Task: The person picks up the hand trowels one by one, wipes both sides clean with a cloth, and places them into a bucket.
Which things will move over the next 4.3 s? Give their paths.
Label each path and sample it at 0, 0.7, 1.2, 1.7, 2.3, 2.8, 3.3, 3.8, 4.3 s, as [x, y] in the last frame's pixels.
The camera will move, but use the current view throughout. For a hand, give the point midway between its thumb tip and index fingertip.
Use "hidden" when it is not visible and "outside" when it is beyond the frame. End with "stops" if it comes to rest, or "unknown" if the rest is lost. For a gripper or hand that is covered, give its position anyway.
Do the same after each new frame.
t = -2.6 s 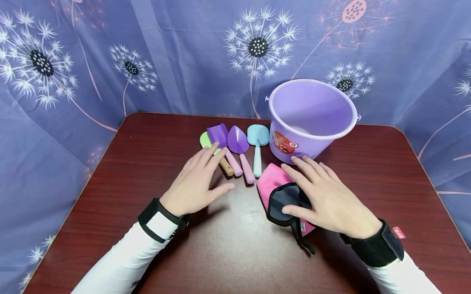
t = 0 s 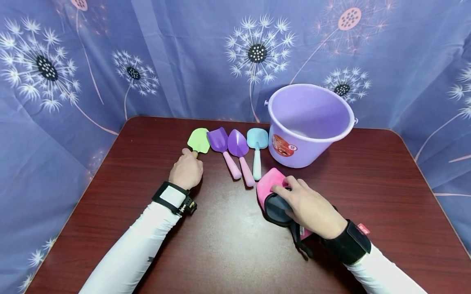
green trowel with wooden handle: [197, 149] [179, 139] [189, 137] [199, 137] [223, 140] [243, 145] [247, 157] [256, 151] [257, 147]
pink and gray cloth: [280, 201] [281, 199] [281, 195] [288, 186] [285, 173] [275, 168] [275, 166] [294, 151] [300, 147]
left hand: [195, 159] [177, 151] [186, 150] [194, 148] [210, 151] [230, 159] [242, 165] [243, 165] [244, 160]
right hand: [283, 200] [271, 200] [282, 199] [293, 188] [291, 176] [281, 171] [276, 166] [296, 153] [301, 149]

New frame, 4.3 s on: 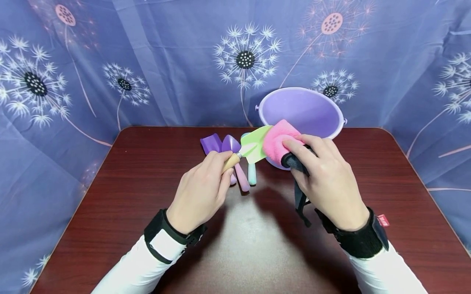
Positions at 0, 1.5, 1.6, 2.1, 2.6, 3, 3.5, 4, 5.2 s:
pink and gray cloth: [288, 149] [291, 149] [292, 149] [278, 160] [265, 171] [272, 168] [291, 151] [288, 155] [267, 174]
right hand: [290, 151] [293, 151] [293, 151] [277, 162] [265, 174] [272, 170] [292, 153] [288, 157] [267, 181]

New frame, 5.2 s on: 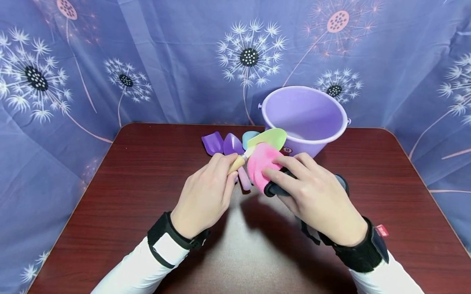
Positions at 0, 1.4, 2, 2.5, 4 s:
green trowel with wooden handle: [249, 152] [252, 153] [248, 157] [235, 145] [234, 146]
pink and gray cloth: [271, 173] [292, 152] [273, 164] [288, 157] [276, 165]
left hand: [239, 167] [241, 169] [241, 170] [228, 158] [226, 157]
right hand: [270, 181] [296, 153] [275, 167] [293, 158] [278, 169]

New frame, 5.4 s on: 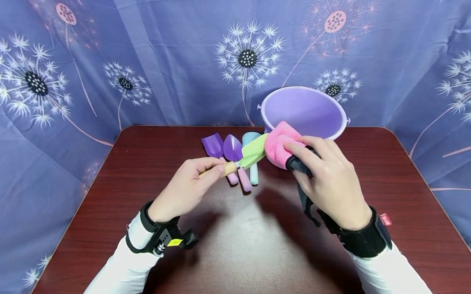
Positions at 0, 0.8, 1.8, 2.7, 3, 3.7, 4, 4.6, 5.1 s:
pink and gray cloth: [289, 152] [276, 161] [282, 159] [288, 152] [279, 160] [266, 173] [268, 172] [283, 158] [293, 150]
right hand: [292, 152] [277, 164] [283, 160] [289, 155] [279, 162] [270, 176] [271, 173] [283, 159] [294, 150]

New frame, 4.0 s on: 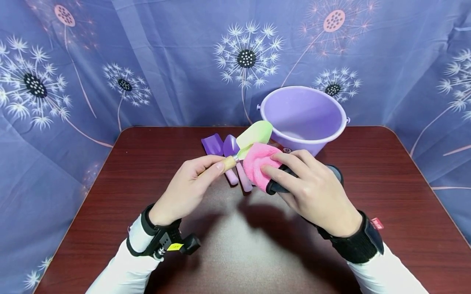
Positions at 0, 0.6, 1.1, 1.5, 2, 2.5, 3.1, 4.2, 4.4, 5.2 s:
pink and gray cloth: [268, 172] [283, 158] [293, 150] [294, 149] [280, 160] [267, 171] [274, 162] [290, 151] [287, 152] [272, 164]
left hand: [232, 165] [231, 166] [235, 168] [235, 170] [235, 168] [237, 169] [239, 174] [236, 173] [235, 174] [239, 175]
right hand: [271, 174] [283, 160] [293, 150] [294, 149] [278, 163] [268, 174] [274, 165] [291, 151] [289, 153] [270, 168]

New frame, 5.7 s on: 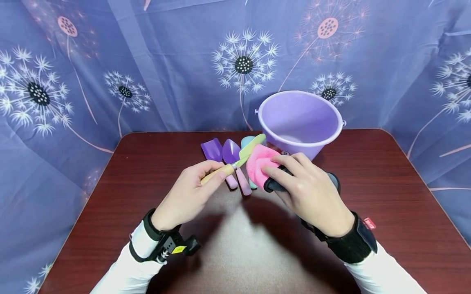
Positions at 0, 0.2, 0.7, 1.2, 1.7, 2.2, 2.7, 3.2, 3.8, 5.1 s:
green trowel with wooden handle: [240, 162] [238, 159] [236, 137] [249, 115] [271, 108] [287, 108] [291, 120] [289, 132] hidden hidden
pink and gray cloth: [269, 172] [271, 175] [274, 183] [278, 189] [280, 196] [280, 199] [280, 202] [278, 205] stops
left hand: [234, 174] [232, 172] [229, 148] [240, 126] [265, 114] [281, 109] [286, 115] [285, 124] [283, 127] [269, 101]
right hand: [268, 177] [270, 178] [275, 186] [280, 195] [284, 200] [284, 205] [284, 207] [282, 209] [281, 210] [278, 212]

